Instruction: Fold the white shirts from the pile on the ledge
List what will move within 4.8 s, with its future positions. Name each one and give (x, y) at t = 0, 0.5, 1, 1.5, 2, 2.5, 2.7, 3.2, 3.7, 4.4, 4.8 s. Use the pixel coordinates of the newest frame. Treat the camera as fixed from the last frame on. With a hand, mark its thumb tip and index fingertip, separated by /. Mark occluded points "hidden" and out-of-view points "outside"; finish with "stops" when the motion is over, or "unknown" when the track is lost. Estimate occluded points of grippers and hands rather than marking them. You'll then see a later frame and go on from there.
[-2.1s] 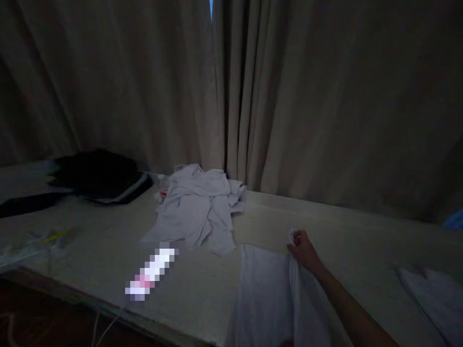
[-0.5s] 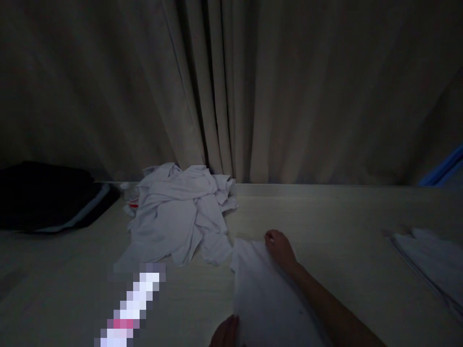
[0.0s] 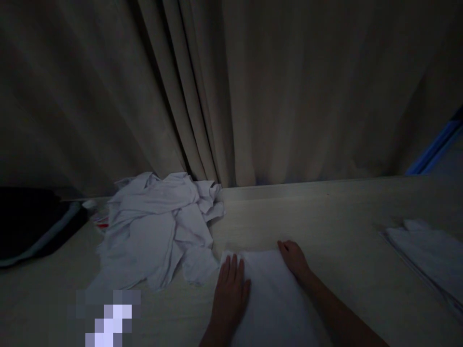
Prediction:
white shirt: (268, 304) (269, 313) (267, 297) stops
left hand: (245, 283)/(242, 262) (249, 275)/(241, 256) (250, 272)/(241, 253) (253, 268)/(245, 248) (254, 280)/(245, 257) (260, 326)/(251, 296) (259, 323)/(251, 295) outside/(261, 318) (257, 298)/(250, 273) (252, 263)/(243, 245) (253, 271)/(244, 252)
right hand: (280, 241)/(280, 252) (272, 252)/(272, 247) (268, 267)/(270, 249) (270, 265)/(272, 245) (272, 278)/(273, 254) (283, 324)/(281, 293) (284, 324)/(281, 293) outside/(283, 318) (282, 309)/(281, 281) (269, 262)/(271, 244) (271, 266)/(274, 246)

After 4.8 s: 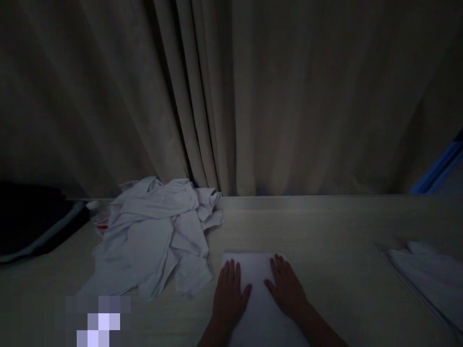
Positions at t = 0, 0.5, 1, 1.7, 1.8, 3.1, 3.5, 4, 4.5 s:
white shirt: (260, 307) (260, 307) (260, 307) (260, 307) (260, 307) (260, 317) stops
left hand: (248, 286)/(240, 264) (249, 322)/(243, 294) outside/(243, 329) outside outside/(244, 331) (227, 254)/(227, 255) (225, 259)/(224, 259) (228, 257)/(225, 264) (223, 254)/(223, 254)
right hand: (267, 282)/(271, 259) (273, 306)/(275, 278) outside/(281, 319) outside outside/(296, 337) (285, 251)/(283, 256) stops

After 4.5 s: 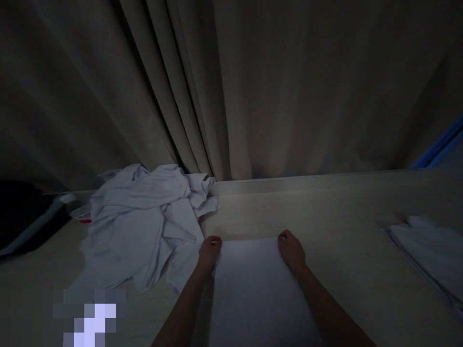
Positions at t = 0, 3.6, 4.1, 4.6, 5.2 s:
white shirt: (258, 296) (255, 308) (263, 310) stops
right hand: (281, 236)/(279, 238) (220, 244)/(226, 244) (272, 273)/(275, 253) (269, 277)/(274, 254) (283, 315)/(285, 282)

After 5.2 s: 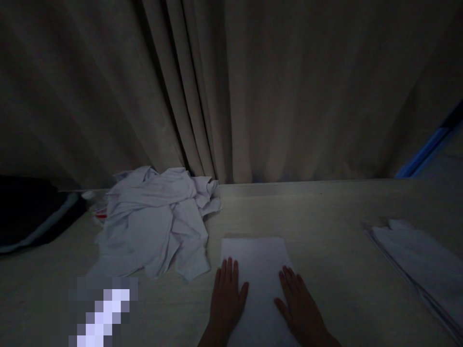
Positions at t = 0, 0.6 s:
right hand: (278, 302)/(280, 274) (283, 309)/(288, 281)

